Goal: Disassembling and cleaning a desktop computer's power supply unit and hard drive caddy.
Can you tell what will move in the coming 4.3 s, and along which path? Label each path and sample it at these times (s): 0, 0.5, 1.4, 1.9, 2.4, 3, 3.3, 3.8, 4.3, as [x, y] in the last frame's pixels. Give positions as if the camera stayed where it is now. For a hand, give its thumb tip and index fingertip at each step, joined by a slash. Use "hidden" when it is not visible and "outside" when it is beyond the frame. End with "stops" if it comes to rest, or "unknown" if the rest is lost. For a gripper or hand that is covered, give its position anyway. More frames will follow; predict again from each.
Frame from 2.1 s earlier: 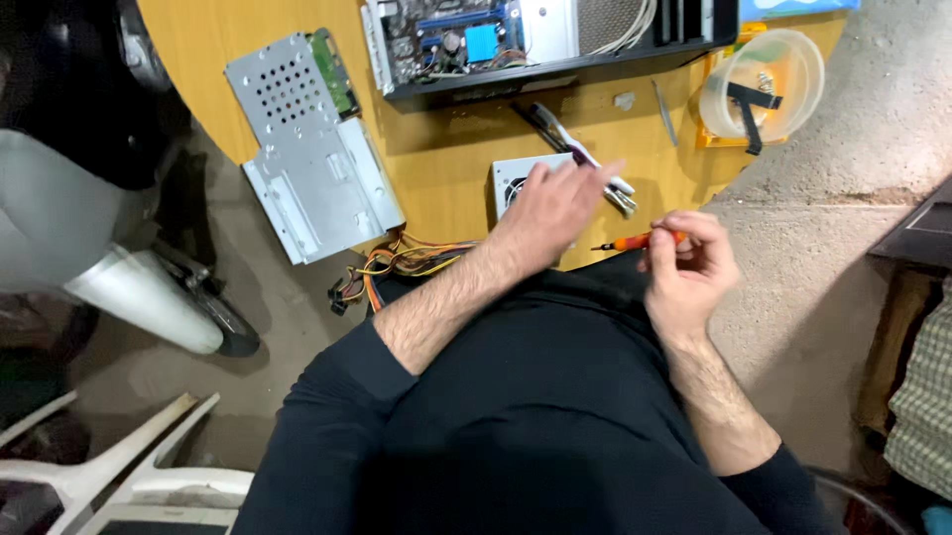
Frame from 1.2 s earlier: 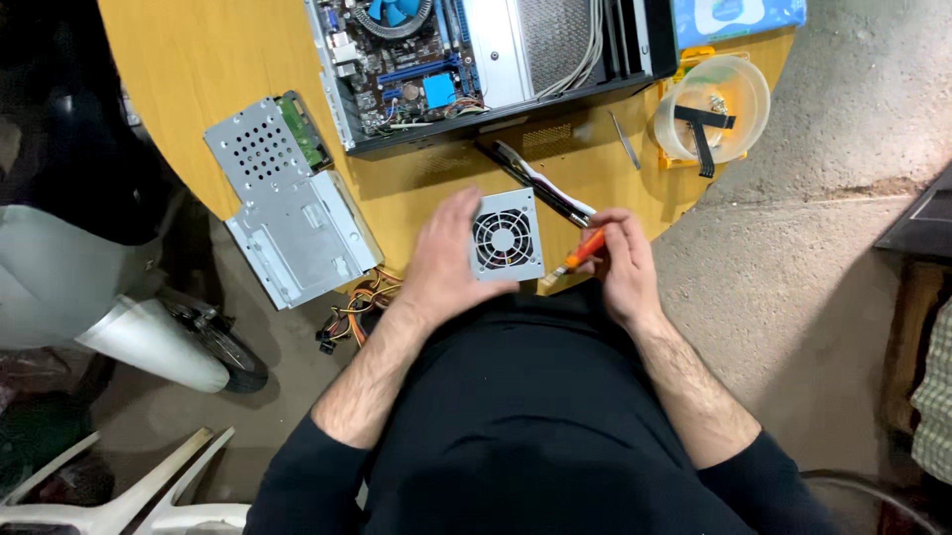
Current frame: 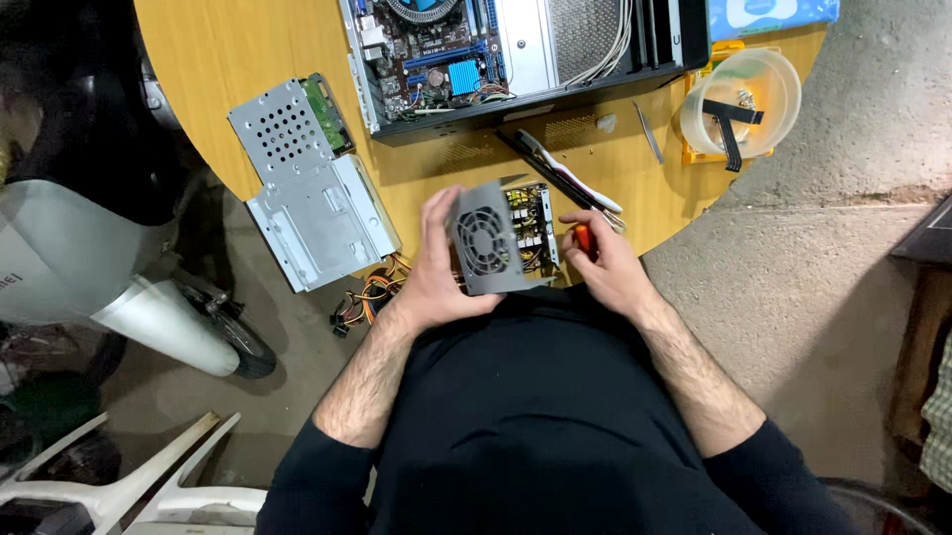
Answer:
red-orange screwdriver: [583, 239] [571, 254] [591, 235] [601, 225] [574, 234] [561, 230] stops
power supply cover with fan: [485, 239] [460, 246] [434, 268] [435, 241] [439, 222] [446, 225] [440, 208] [439, 207] [436, 201]
long black paintbrush: [558, 178] [558, 178] [558, 178] [558, 178] [558, 178] [558, 178] [558, 178] [545, 182] [640, 209]
left hand: [506, 294]/[460, 192] [463, 298]/[437, 190] [436, 265]/[422, 212] [403, 210]/[418, 199] [438, 211]/[416, 167] [435, 218]/[416, 178] [506, 287]/[487, 208] [489, 291]/[485, 201] [490, 282]/[484, 188]
right hand: [570, 255]/[562, 222] [541, 276]/[542, 229] [480, 311]/[473, 314] [568, 231]/[585, 203] [570, 243]/[565, 208] [566, 224]/[565, 214] [595, 212]/[596, 207] [582, 218]/[585, 211] [614, 214]/[606, 228]

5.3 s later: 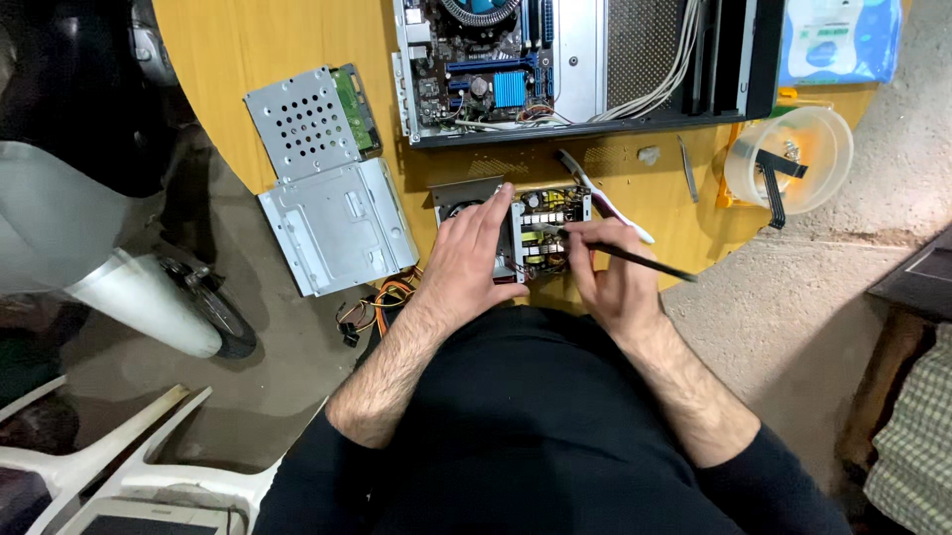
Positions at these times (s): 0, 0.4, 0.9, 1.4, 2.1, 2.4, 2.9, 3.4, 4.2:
long black paintbrush: [617, 251] [605, 252] [618, 244] [616, 243] [616, 251] [620, 251] [593, 266] [593, 280] [629, 245]
left hand: [524, 295]/[509, 185] [524, 294]/[510, 187] [524, 295]/[510, 185] [524, 294]/[512, 187] [520, 297]/[519, 188] [518, 299]/[523, 203] [518, 289]/[518, 217] stops
right hand: [571, 236]/[585, 238] [552, 238]/[563, 238] [563, 227]/[573, 230] [560, 231]/[572, 231] [562, 229]/[579, 239] [563, 229]/[577, 237] [545, 241]/[564, 260] [543, 244]/[562, 266] [566, 231]/[580, 235]

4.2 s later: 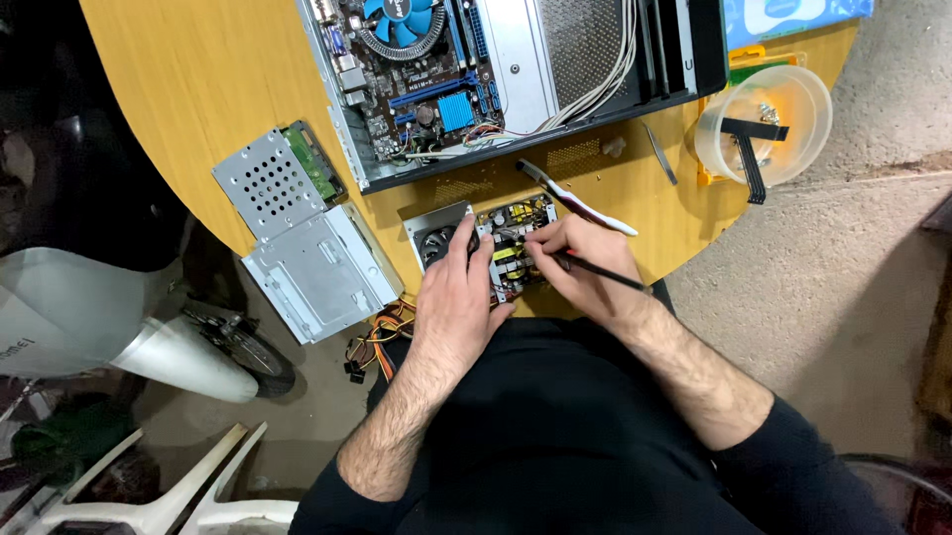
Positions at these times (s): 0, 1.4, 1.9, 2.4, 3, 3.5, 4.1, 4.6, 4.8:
power supply body with circuit board: [519, 244] [529, 249] [530, 251] [528, 266] [529, 270] stops
long black paintbrush: [580, 263] [644, 244] [604, 183] [580, 213] [587, 226] [624, 232] [621, 266] [606, 280] [617, 281]
left hand: [505, 306]/[486, 239] [511, 309]/[495, 239] [514, 310]/[497, 238] [509, 322]/[492, 241] stops
right hand: [533, 246]/[546, 248] [578, 213]/[598, 230] [549, 189]/[570, 187] [545, 214]/[557, 212] [545, 222]/[557, 224] [564, 227]/[580, 228] [559, 255]/[575, 261] [559, 266]/[570, 273] [572, 261]/[580, 272]

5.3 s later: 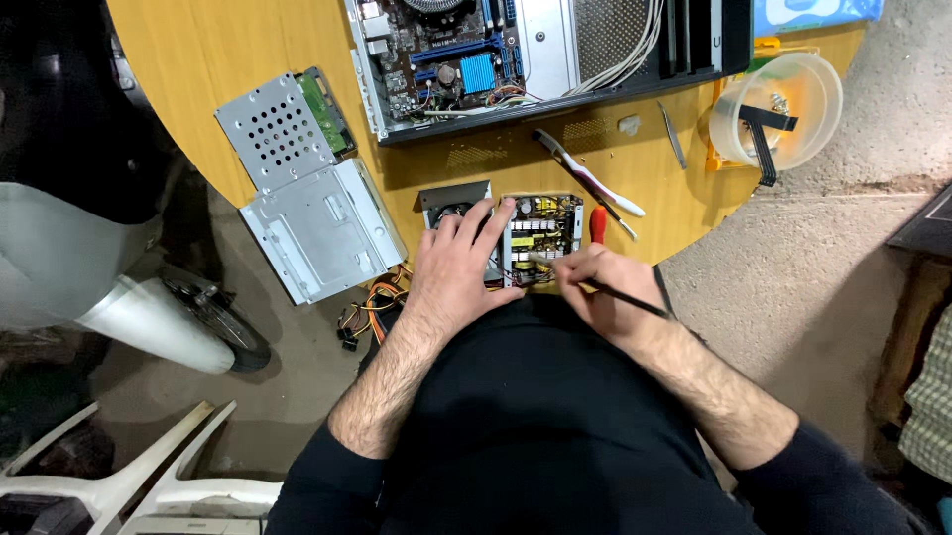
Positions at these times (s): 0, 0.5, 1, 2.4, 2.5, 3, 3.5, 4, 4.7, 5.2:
power supply body with circuit board: [541, 238] [542, 239] [541, 243] [531, 222] stops
long black paintbrush: [604, 288] [591, 300] [624, 282] [572, 326] [573, 321] [592, 325] [599, 314] [601, 296] [594, 293] [586, 282]
right hand: [557, 273]/[569, 278] [542, 280]/[553, 287] [586, 258]/[592, 271] [558, 302]/[545, 294] [561, 303]/[546, 296] [570, 302]/[553, 295] [568, 290]/[553, 285] [569, 274]/[569, 275] [560, 276]/[561, 274] [546, 269]/[545, 264]

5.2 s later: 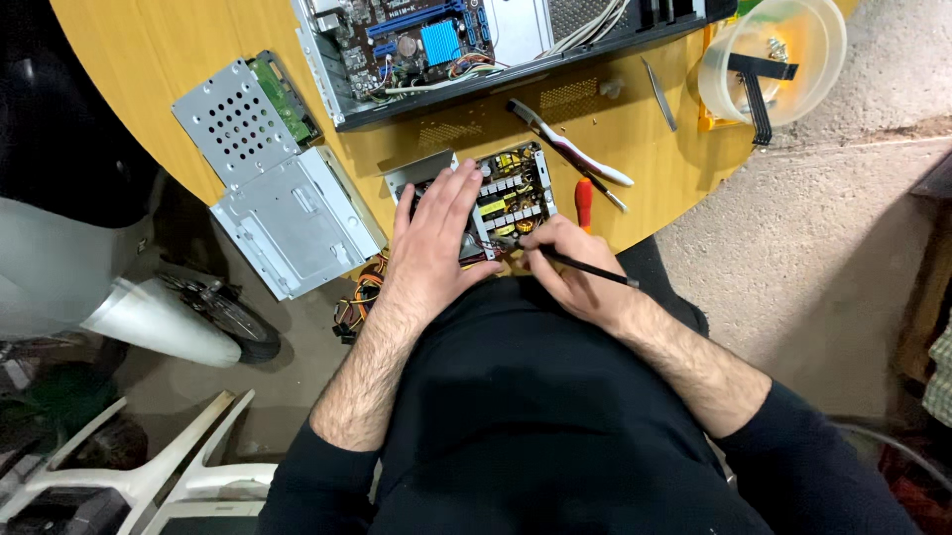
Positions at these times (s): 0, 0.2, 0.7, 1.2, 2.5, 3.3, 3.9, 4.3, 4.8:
long black paintbrush: [570, 262] [543, 262] [546, 253] [582, 260] [594, 225] [593, 188] [581, 172] [546, 188] [605, 131]
left hand: [495, 270]/[479, 173] [494, 270]/[480, 173] [493, 271]/[478, 172] [496, 270]/[479, 171] [498, 274]/[478, 175] [500, 275]/[457, 168] [497, 275]/[459, 166] [495, 276]/[460, 167] [497, 276]/[469, 164]
right hand: [528, 250]/[526, 245] [508, 250]/[497, 246] [507, 250]/[493, 241] [542, 250]/[540, 244] [568, 202]/[574, 206] [533, 177]/[548, 181] [531, 177]/[533, 170] [517, 193]/[514, 184] [556, 140]/[564, 135]

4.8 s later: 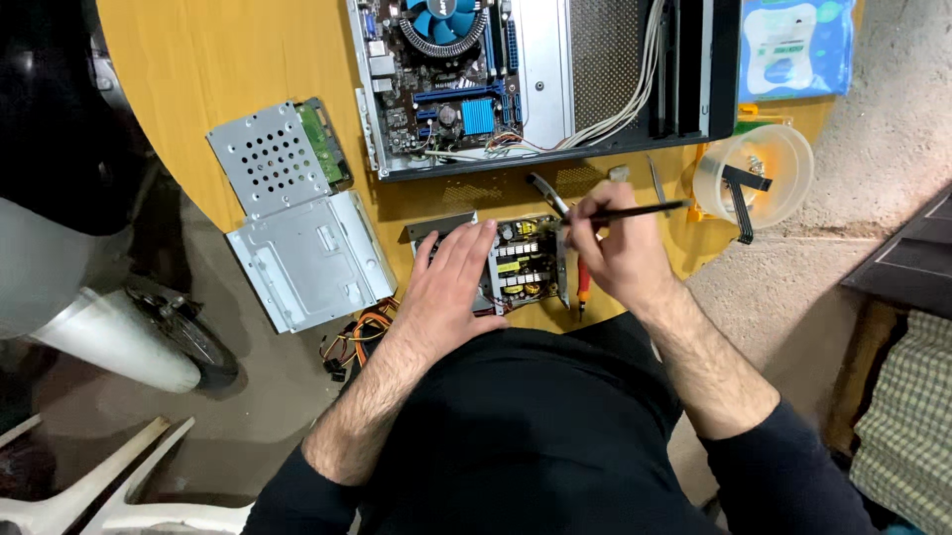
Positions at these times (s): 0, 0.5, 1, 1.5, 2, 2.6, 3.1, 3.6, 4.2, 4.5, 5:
power supply cover with fan: [437, 239] [449, 264] stops
power supply body with circuit board: [528, 263] [539, 262] [551, 257] [548, 304] [544, 309] [544, 314] [543, 310] [544, 312] [538, 319] [532, 317] [540, 328]
long black paintbrush: [625, 213] [749, 238] [726, 323] [711, 354] [698, 352] [669, 306] [522, 219] stops
white and purple toothbrush: [553, 198] [553, 198] [553, 198] [553, 198] [553, 198] [553, 198] [552, 198] [578, 303] [561, 350] [559, 349] [567, 316]
left hand: [502, 327]/[494, 222] [543, 328]/[544, 257] [565, 277]/[547, 233] [536, 307]/[512, 276] [534, 307]/[527, 295] [530, 302]/[525, 309] [532, 306]/[524, 305] [525, 303]/[522, 300] [513, 303]/[519, 309] [504, 299]/[512, 306] [515, 306]/[520, 315]
right hand: [575, 212]/[584, 209] [679, 213]/[686, 210] [667, 298]/[674, 296] [630, 324]/[643, 326] [617, 336]/[630, 333] [626, 300]/[645, 262] [569, 217]/[588, 212] [596, 311]/[596, 305] [580, 356]/[585, 355] [578, 358]/[583, 359] [588, 325]/[596, 325]

